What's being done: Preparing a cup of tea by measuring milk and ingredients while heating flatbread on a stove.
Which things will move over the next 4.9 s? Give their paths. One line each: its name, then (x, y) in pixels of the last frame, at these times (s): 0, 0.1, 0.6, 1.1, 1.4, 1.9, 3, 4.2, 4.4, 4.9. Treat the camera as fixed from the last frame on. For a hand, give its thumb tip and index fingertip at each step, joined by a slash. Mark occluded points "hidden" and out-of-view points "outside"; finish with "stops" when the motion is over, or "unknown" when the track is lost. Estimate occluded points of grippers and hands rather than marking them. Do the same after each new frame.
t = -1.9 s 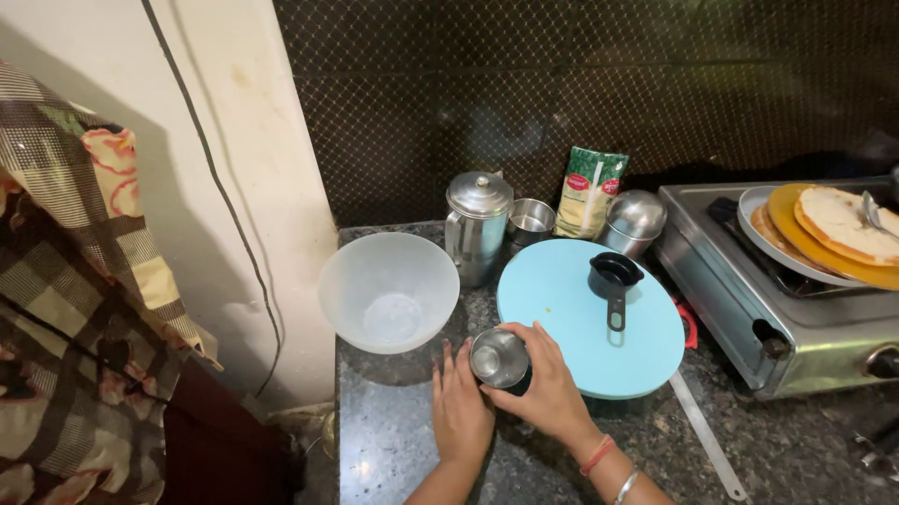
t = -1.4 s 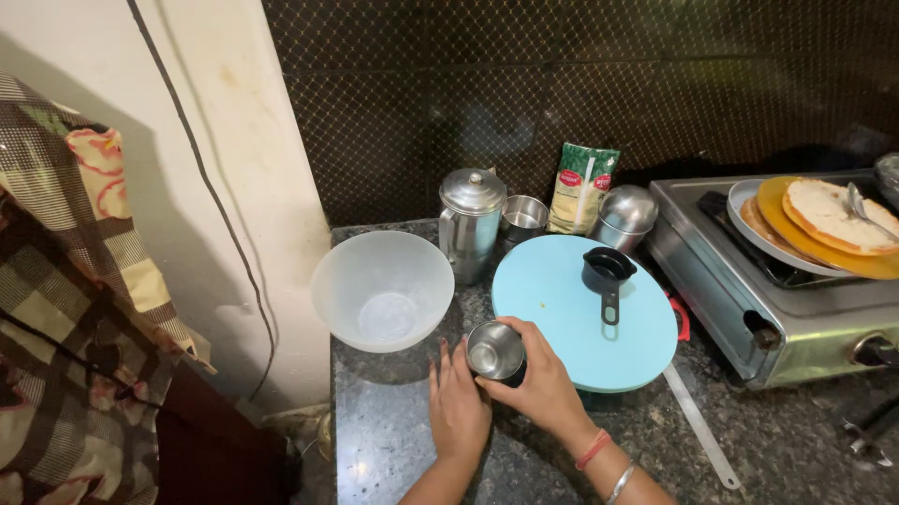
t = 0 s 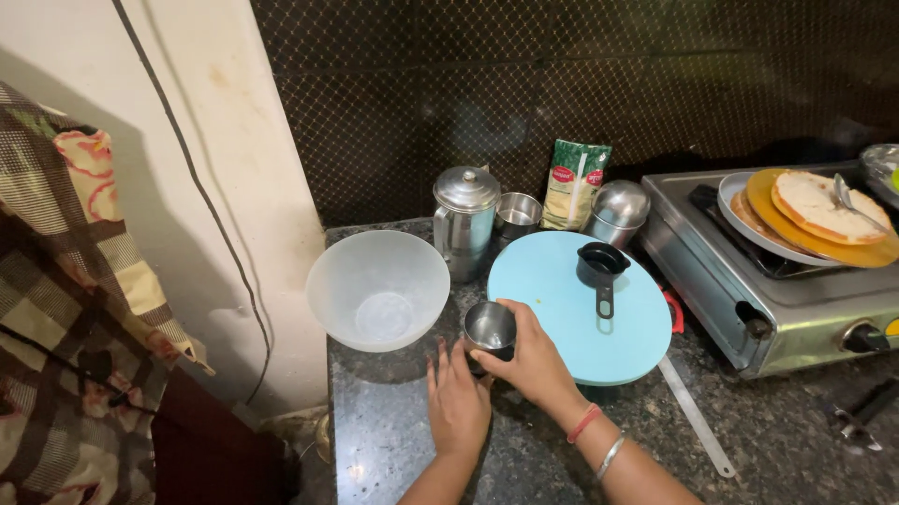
small steel tumbler: (489, 331) (490, 330) (501, 328) (518, 329) (552, 319) stops
black measuring cup: (601, 269) (601, 269) (601, 269) (602, 264) (604, 259) (580, 241) (540, 256) (542, 266) (543, 268) (543, 273)
lidded steel jug with handle: (464, 222) (464, 222) (464, 222) (464, 222) (464, 222) (477, 211) (468, 216) (499, 229) stops
left hand: (489, 373)/(461, 343) (489, 372)/(461, 341) (503, 374)/(463, 336) (517, 344)/(467, 301) (521, 258)/(480, 225) (475, 202)/(432, 192) (437, 185)/(448, 211) (532, 185)/(505, 200) (536, 188)/(498, 199) (544, 194)/(504, 202)
right hand: (477, 355)/(502, 303) (477, 354)/(503, 303) (481, 352)/(511, 287) (615, 256)/(609, 244) (601, 272)/(645, 254) (612, 263)/(618, 241) (594, 271)/(584, 254) (600, 273)/(584, 269) (601, 276)/(584, 271) (601, 281)/(585, 276)

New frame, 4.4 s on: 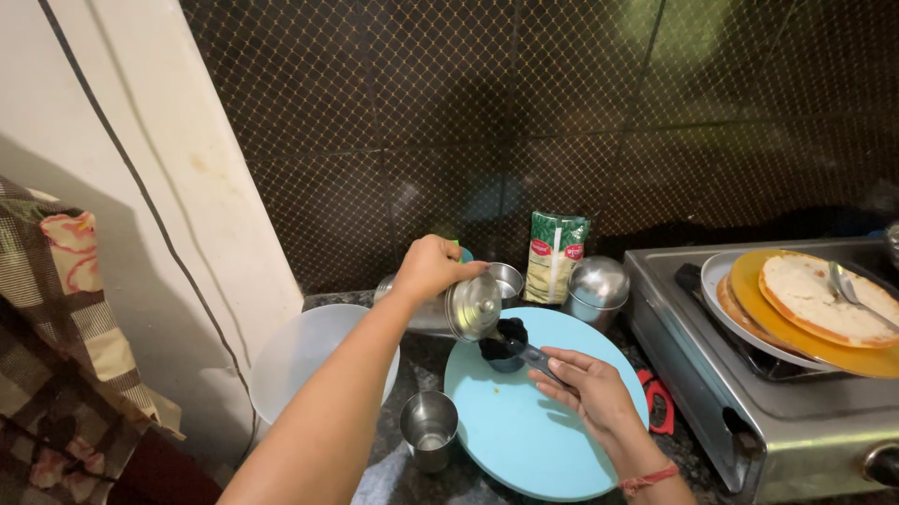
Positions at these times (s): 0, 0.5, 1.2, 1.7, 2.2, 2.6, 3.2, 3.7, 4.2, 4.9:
small steel tumbler: (428, 429) (428, 429) (428, 429) (428, 429) (428, 429) (428, 429) (428, 429) (428, 429) (433, 407) (431, 405)
black measuring cup: (506, 345) (507, 351) (509, 352) (510, 352) (512, 352) (511, 353) (504, 352) (489, 345) (470, 346) (464, 349)
left hand: (483, 267)/(445, 277) (490, 273)/(449, 281) (491, 276)/(451, 283) (477, 266)/(455, 285) (421, 252)/(422, 262) (408, 258)/(412, 266) (399, 269)/(403, 296) (462, 383)/(425, 359) (468, 412)/(425, 371) (466, 414)/(426, 370)
right hand: (554, 361)/(542, 353) (556, 366)/(544, 358) (557, 367)/(545, 359) (560, 368)/(547, 361) (562, 370)/(548, 364) (562, 371)/(549, 362) (555, 365)/(542, 356) (544, 356)/(529, 346) (523, 361)/(509, 350) (516, 367)/(503, 354)

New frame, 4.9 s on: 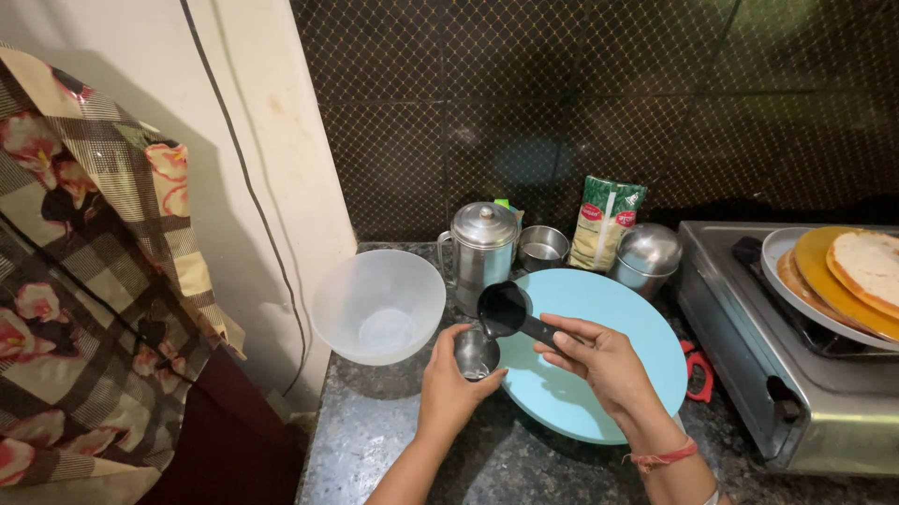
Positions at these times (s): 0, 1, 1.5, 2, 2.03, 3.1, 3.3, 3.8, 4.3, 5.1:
black measuring cup: (506, 310) (496, 305) (493, 307) (492, 310) (492, 310) (579, 306) (578, 305) (577, 305) (576, 306) (570, 308)
right hand: (558, 333)/(544, 320) (549, 334)/(536, 321) (546, 340)/(532, 327) (544, 342)/(530, 330) (545, 341)/(531, 330) (607, 329)/(597, 315) (607, 331)/(597, 317) (607, 332)/(594, 322) (604, 328)/(592, 317) (619, 328)/(608, 295)

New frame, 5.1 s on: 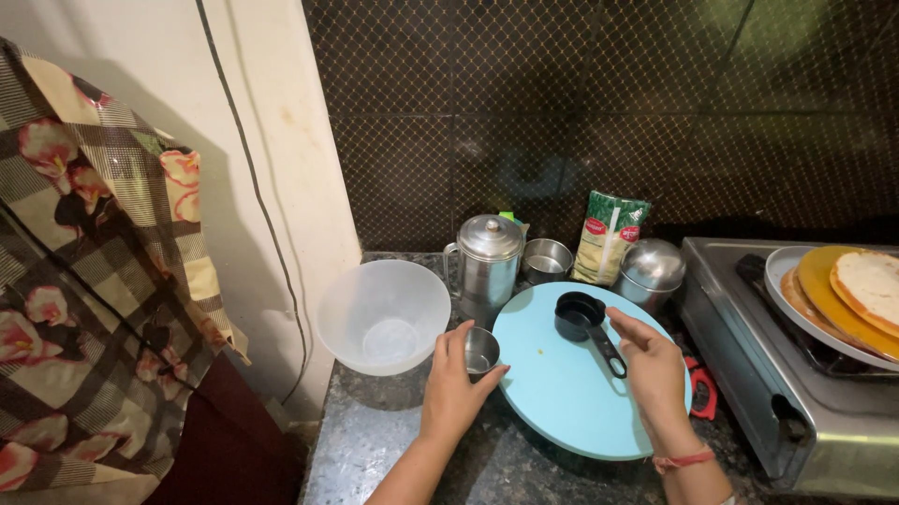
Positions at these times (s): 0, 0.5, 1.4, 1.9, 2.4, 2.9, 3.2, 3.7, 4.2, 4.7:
lidded steel jug with handle: (489, 267) (489, 267) (498, 261) (495, 260) (479, 244) (467, 231) (463, 219) stops
left hand: (506, 369)/(468, 322) (516, 371)/(478, 315) (501, 275)/(492, 207) (492, 281)/(505, 221) (479, 249)/(490, 209) (473, 233)/(479, 195) (471, 227)/(476, 186) (470, 215)/(474, 181) (472, 224)/(476, 181) (469, 222)/(473, 180)
right hand: (622, 342)/(612, 310) (598, 312)/(610, 282) (509, 281)/(517, 234) (508, 281)/(511, 233) (491, 277)/(499, 218) (484, 259)/(485, 204) (485, 248)/(483, 197) (490, 238)/(484, 191) (492, 239)/(485, 192) (518, 235)/(524, 181)

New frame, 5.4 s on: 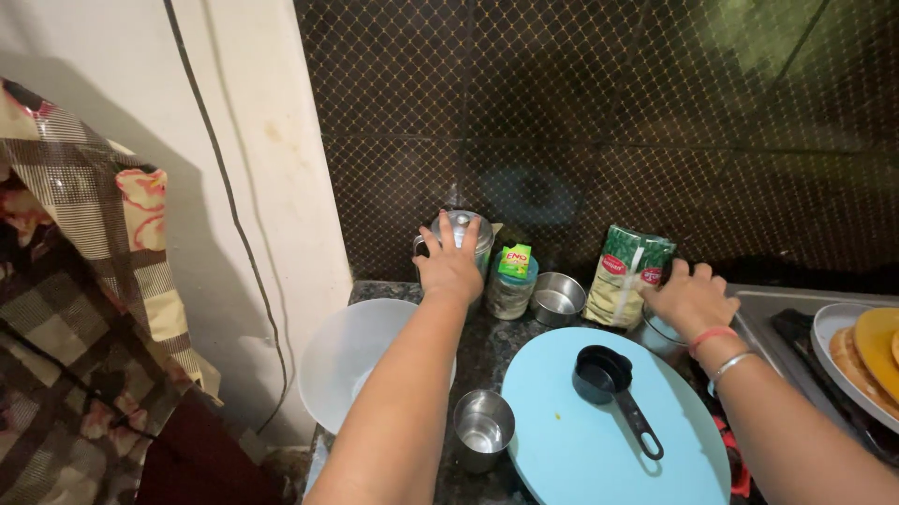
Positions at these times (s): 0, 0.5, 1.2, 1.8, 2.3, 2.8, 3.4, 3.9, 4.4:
round steel canister: (666, 334) (662, 334) hidden hidden (673, 319) (719, 327) (645, 411) (580, 482) (543, 490)
domed steel lid: (681, 307) (672, 307) (664, 296) (657, 286) (677, 284) (734, 292) (656, 383) (588, 462) (546, 474)
left hand: (468, 265)/(474, 216) (507, 255)/(475, 212) (706, 302)/(679, 284) (705, 324)/(663, 276) (725, 351)/(686, 286) (751, 406)/(725, 260) (667, 455)/(611, 330) outside/(548, 399) outside/(505, 416)
right hand: (637, 288)/(678, 266) (636, 317)/(671, 280) (654, 311)/(664, 288) (649, 301)/(657, 272) (681, 290)/(693, 258) (692, 315)/(760, 250) (626, 408)/(668, 320) outside/(576, 393) outside/(533, 409)

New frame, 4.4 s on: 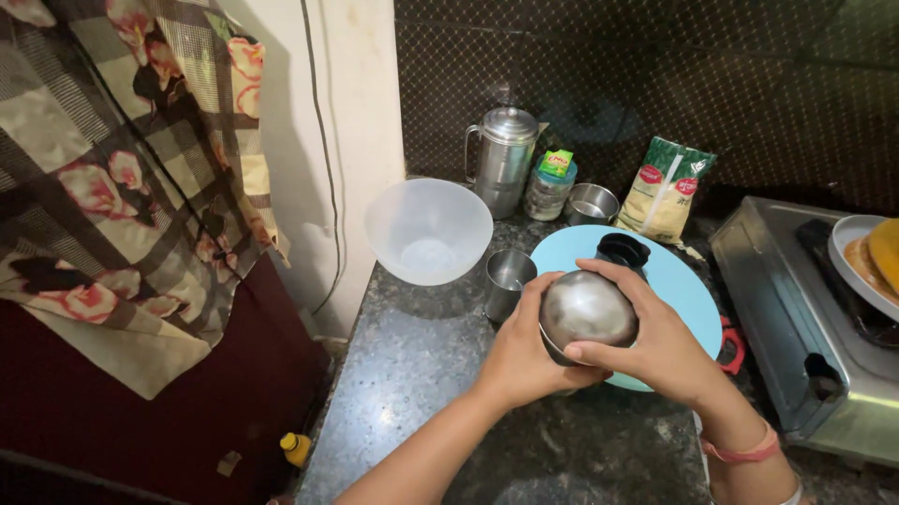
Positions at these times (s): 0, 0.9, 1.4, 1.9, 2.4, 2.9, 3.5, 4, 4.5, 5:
round steel canister: (580, 335) (536, 361) (537, 369) (542, 373) (542, 373) (542, 372) (535, 365) (536, 366) (539, 355) (539, 344)
domed steel lid: (589, 311) (542, 337) (542, 350) (549, 353) (549, 355) (549, 354) (539, 339) (541, 340) (575, 327) (631, 319)
left hand: (602, 373)/(555, 273) (559, 388)/(519, 305) (565, 397)/(511, 303) (566, 395)/(515, 313) (567, 397)/(514, 310) (567, 397)/(518, 310) (570, 399)/(522, 302) (569, 398)/(527, 304) (566, 395)/(516, 305) (561, 383)/(514, 300)
right hand: (572, 351)/(582, 266) (529, 370)/(535, 296) (515, 312)/(540, 307) (512, 314)/(554, 337) (511, 313)/(537, 333) (512, 313)/(535, 343) (520, 383)/(529, 311) (525, 380)/(535, 308) (557, 340)/(566, 294) (674, 293)/(626, 291)

